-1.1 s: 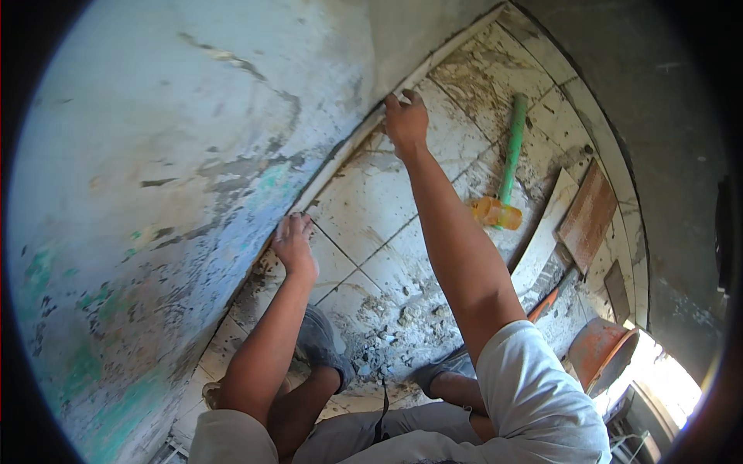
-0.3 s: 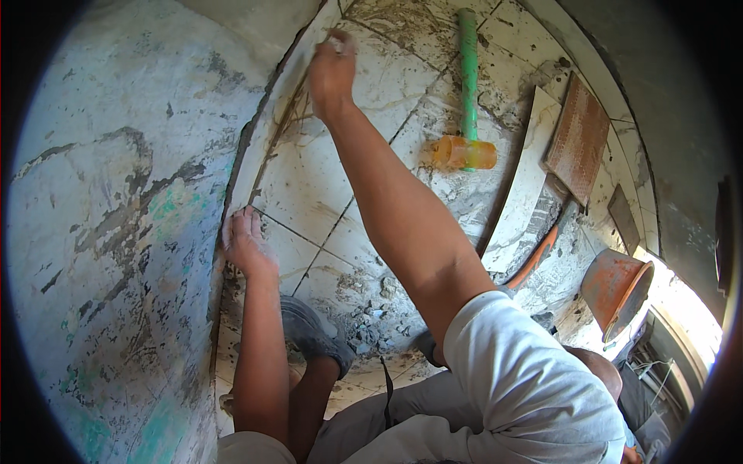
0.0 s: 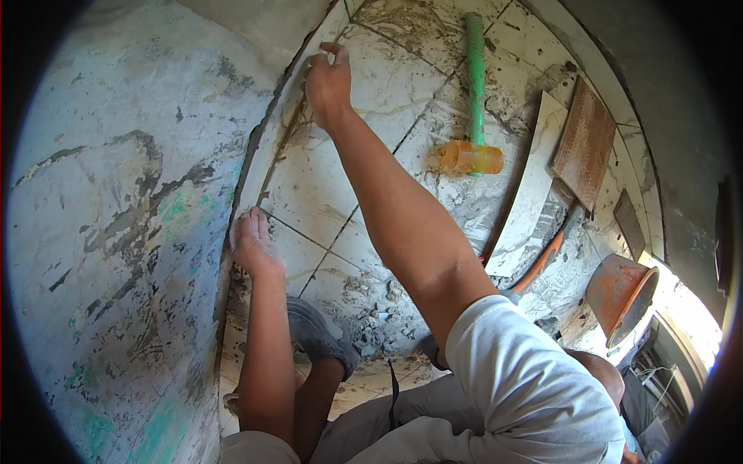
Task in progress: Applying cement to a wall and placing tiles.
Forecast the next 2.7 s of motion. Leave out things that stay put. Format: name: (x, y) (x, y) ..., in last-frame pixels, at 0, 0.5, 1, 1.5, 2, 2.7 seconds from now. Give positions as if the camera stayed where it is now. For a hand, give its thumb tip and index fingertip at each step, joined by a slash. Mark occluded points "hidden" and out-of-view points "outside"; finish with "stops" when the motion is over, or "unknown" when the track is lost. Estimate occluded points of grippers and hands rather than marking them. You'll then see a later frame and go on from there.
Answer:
long white skirting tile: (275, 125) (278, 126) (282, 122) (278, 143) (282, 128) (281, 114)
right hand: (321, 56)/(329, 51) (304, 53)/(334, 36) (307, 52)/(333, 33) (276, 141)/(287, 130) (310, 60)/(331, 51) (294, 64)/(321, 51)

